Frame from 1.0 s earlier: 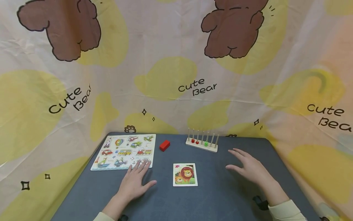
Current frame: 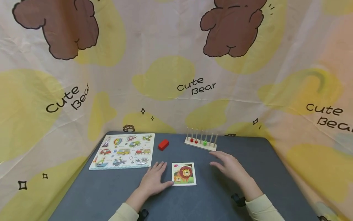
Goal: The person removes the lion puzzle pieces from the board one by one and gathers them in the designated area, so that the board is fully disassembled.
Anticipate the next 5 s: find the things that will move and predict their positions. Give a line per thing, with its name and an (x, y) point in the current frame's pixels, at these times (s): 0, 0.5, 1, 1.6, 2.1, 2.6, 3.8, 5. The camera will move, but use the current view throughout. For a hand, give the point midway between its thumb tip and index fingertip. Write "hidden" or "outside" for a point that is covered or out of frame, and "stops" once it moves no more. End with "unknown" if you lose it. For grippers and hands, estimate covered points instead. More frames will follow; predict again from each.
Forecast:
white jigsaw corner piece with pink patch: (177, 167) (177, 167) (177, 167) (177, 167) (177, 167) (176, 166) (176, 165) (191, 156)
left hand: (168, 173) (173, 175) stops
right hand: (207, 159) (199, 160) (188, 161) (178, 165) (173, 167) (173, 168) (173, 165) (187, 153)

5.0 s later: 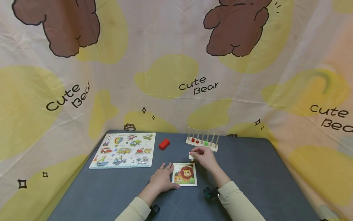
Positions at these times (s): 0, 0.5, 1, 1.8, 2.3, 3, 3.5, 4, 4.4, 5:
white jigsaw corner piece with pink patch: (192, 156) (200, 155) (206, 156) (211, 160) stops
right hand: (189, 154) (197, 153) (203, 154) (207, 158) (207, 155) (201, 153) (195, 156) (187, 158) (181, 164) (178, 167)

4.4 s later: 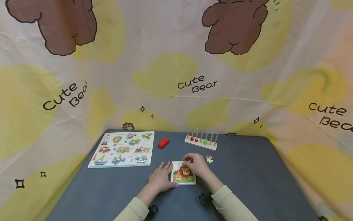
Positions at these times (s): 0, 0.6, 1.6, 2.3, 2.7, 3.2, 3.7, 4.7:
jigsaw edge piece with red lion mane: (183, 166) (182, 166) (183, 165) (184, 162) (193, 158) (203, 155) (211, 155) (219, 158)
right hand: (180, 162) (176, 166) (177, 166) (180, 160) (188, 156) (200, 153) (208, 153) (217, 157)

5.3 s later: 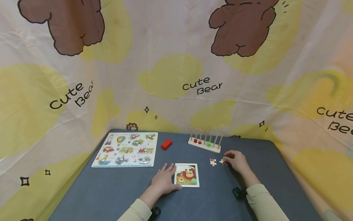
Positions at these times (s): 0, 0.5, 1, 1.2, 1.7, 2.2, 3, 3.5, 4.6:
jigsaw corner piece with dark leaf and mane: (192, 169) (192, 169) (192, 169) (192, 169) (192, 169) (192, 169) (193, 169) (195, 165) (224, 157)
right hand: (222, 157) (220, 151) (210, 153) (206, 155) (198, 159) (189, 164) (188, 171) (189, 163) (219, 154)

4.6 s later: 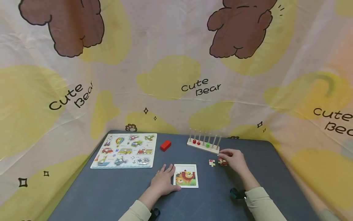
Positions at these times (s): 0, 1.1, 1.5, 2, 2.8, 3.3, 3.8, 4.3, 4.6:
jigsaw corner piece with dark leaf and mane: (223, 157) (233, 163) stops
right hand: (217, 154) (230, 160) (230, 161) (227, 156) (214, 155) (202, 157) (189, 162) (178, 173) (177, 175)

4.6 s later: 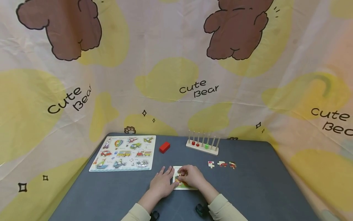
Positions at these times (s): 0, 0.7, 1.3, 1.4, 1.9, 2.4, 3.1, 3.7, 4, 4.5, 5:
jigsaw edge piece with green foliage: (178, 177) (179, 176) (179, 176) (178, 175) (184, 165) (195, 162) (206, 167) (211, 172) stops
right hand: (176, 177) (175, 177) (177, 177) (177, 175) (182, 165) (193, 162) (205, 166) (211, 171) (211, 172) (207, 167) (199, 168)

